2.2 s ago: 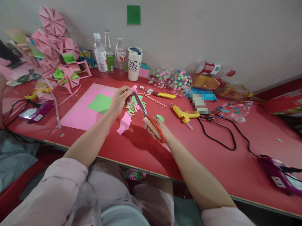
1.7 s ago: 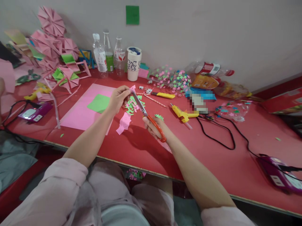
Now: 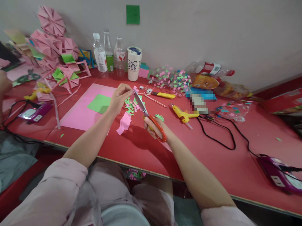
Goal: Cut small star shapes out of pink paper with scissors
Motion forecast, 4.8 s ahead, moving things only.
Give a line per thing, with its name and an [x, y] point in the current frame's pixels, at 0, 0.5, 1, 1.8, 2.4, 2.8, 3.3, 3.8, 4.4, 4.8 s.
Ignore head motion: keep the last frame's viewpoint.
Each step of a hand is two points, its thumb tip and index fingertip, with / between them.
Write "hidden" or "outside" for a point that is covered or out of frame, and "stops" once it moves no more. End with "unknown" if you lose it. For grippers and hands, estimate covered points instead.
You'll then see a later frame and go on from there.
red-handled scissors: [147, 116] [147, 116] [146, 116] [151, 114] [162, 108] [179, 104] [168, 106] [163, 108] [149, 116] [149, 116]
pink paper strip with star cutouts: [135, 90] [135, 90] [135, 91] [137, 93] [148, 114] [162, 107] [153, 112] [148, 103] [134, 87] [134, 86]
left hand: [131, 91]/[131, 93] [132, 92]/[132, 93] [133, 93]/[132, 94] [135, 94]/[133, 96] [149, 107]/[147, 109] [150, 119]/[148, 122] [149, 105]/[148, 110] [147, 106]/[143, 109] [134, 92]/[133, 95] [134, 92]/[132, 95]
right hand: [143, 117]/[147, 128] [141, 116]/[146, 128] [140, 117]/[146, 128] [144, 113]/[148, 124] [152, 114]/[155, 118] [164, 109]/[169, 114] [156, 112]/[159, 115] [155, 108]/[157, 117] [141, 119]/[149, 126] [141, 119]/[148, 126]

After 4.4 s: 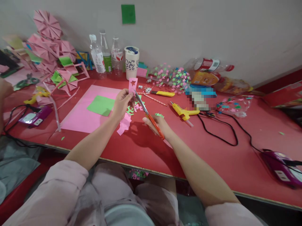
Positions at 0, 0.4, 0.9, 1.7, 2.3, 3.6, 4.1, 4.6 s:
right hand: [141, 118]/[150, 125] [141, 119]/[148, 126] [142, 118]/[148, 126] [141, 117]/[148, 126] [140, 117]/[149, 125] [141, 116]/[143, 127] stops

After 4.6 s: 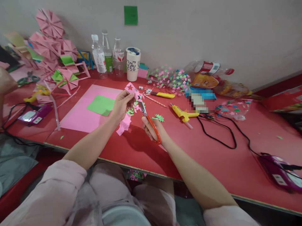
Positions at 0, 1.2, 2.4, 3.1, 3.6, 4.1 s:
left hand: [135, 93]/[131, 98] [131, 90]/[128, 94] stops

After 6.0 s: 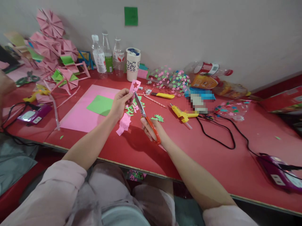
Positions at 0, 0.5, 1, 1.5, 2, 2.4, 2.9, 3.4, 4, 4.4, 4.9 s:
pink paper strip with star cutouts: [135, 87] [136, 88] [134, 89] [132, 87] [125, 85] [126, 86] stops
left hand: [133, 93]/[130, 98] [134, 94]/[130, 98] [129, 89]/[127, 94] [131, 90]/[129, 95] [128, 89]/[123, 94] [128, 91]/[125, 94] [130, 92]/[126, 94] stops

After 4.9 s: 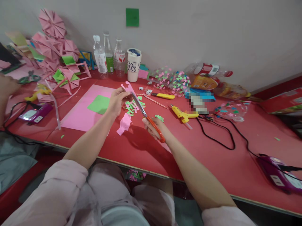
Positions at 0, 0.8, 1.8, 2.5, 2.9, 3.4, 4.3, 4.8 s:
pink paper strip with star cutouts: [128, 87] [133, 91] [134, 91] [128, 87] [130, 84] [133, 86] stops

